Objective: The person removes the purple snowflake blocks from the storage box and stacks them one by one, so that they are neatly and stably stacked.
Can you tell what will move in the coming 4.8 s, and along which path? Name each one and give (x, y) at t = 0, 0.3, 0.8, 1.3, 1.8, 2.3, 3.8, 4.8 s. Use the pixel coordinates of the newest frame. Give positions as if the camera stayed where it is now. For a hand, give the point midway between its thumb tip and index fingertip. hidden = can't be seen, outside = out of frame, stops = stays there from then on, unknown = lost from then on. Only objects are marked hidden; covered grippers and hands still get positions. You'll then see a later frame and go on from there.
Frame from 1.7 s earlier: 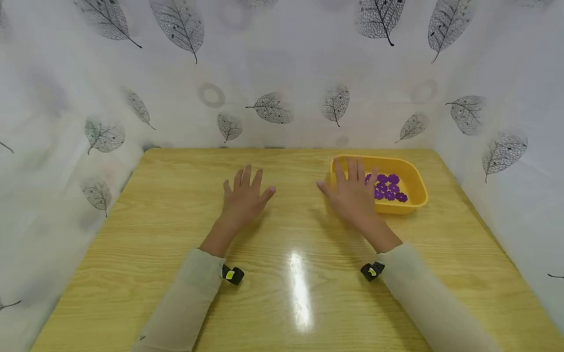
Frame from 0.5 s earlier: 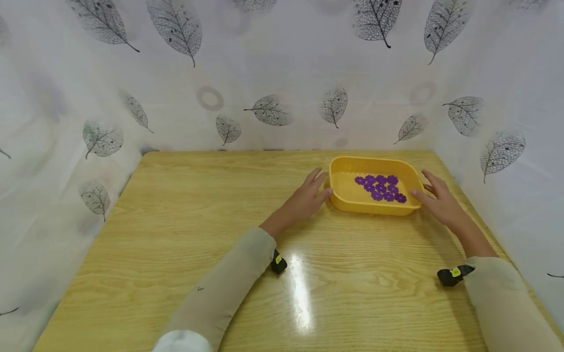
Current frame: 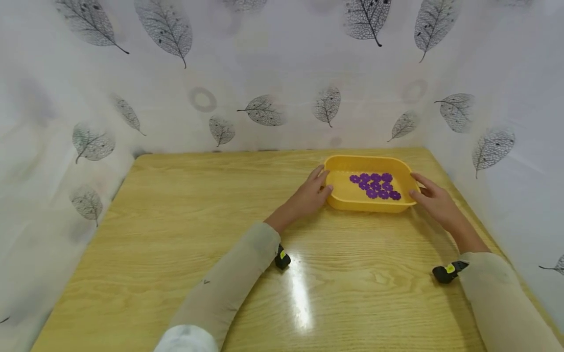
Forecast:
yellow plastic storage box: (371, 184) (371, 184) (370, 184) (360, 186) (343, 189) (322, 191) (290, 199) (291, 199)
purple snowflake block: (354, 179) (354, 179) (353, 179) (344, 181) (328, 183) (309, 185) (282, 193) (282, 193)
purple snowflake block: (364, 186) (364, 186) (363, 186) (353, 188) (338, 190) (319, 192) (291, 200) (291, 200)
purple snowflake block: (372, 194) (372, 194) (371, 194) (360, 196) (345, 199) (326, 200) (298, 208) (298, 208)
left hand: (331, 178) (331, 179) (329, 178) (318, 181) (301, 185) (279, 188) (246, 199) (246, 199)
right hand: (412, 181) (411, 182) (409, 183) (398, 185) (381, 187) (360, 188) (331, 194) (332, 187)

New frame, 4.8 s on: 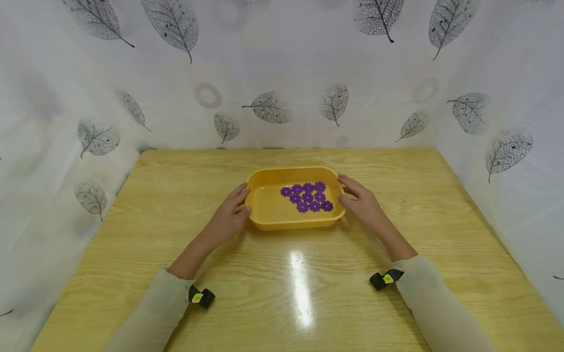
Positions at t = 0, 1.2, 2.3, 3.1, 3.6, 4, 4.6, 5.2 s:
purple snowflake block: (286, 192) (286, 192) (287, 193) (287, 192) (287, 185) (291, 176) (255, 180) (232, 189)
left hand: (250, 198) (289, 184) (287, 193) (288, 193) (292, 189) (292, 179) (256, 182) (233, 190)

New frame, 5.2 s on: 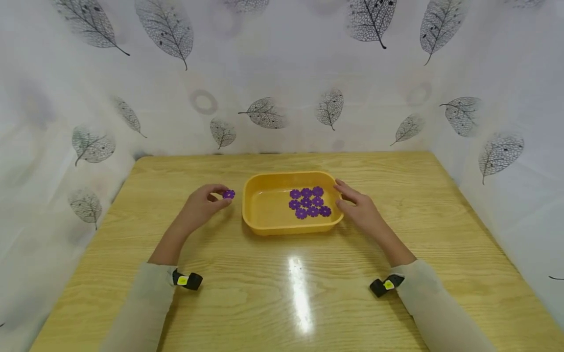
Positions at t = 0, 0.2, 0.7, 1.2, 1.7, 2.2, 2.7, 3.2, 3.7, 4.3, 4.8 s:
purple snowflake block: (228, 195) (222, 200) (212, 206) stops
left hand: (229, 195) (223, 201) (213, 207) (209, 209) (211, 206) (212, 203) (239, 189) (278, 192) (286, 192) (294, 203) (295, 205)

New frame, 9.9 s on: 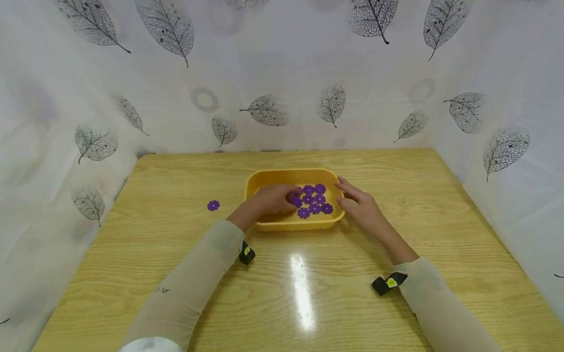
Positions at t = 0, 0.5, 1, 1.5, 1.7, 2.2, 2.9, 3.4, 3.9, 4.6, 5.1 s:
purple snowflake block: (296, 201) (296, 202) (296, 202) (297, 186) (288, 179) (245, 178) (216, 191) (212, 199) (211, 203) stops
left hand: (300, 203) (300, 203) (299, 204) (298, 189) (289, 181) (247, 179) (217, 192) (211, 200) (212, 203) stops

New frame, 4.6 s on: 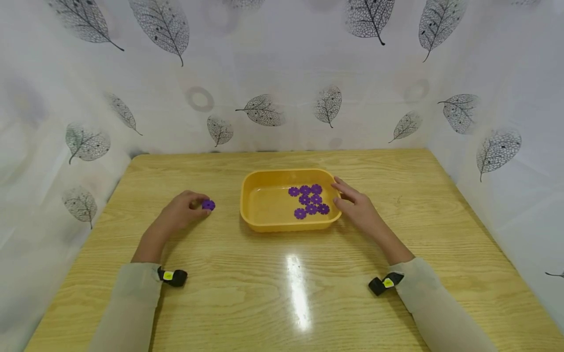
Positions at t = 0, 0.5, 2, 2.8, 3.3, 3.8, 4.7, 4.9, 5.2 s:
left hand: (209, 205) (208, 205) (229, 189) (294, 201) (302, 215) (301, 215) (300, 213) stops

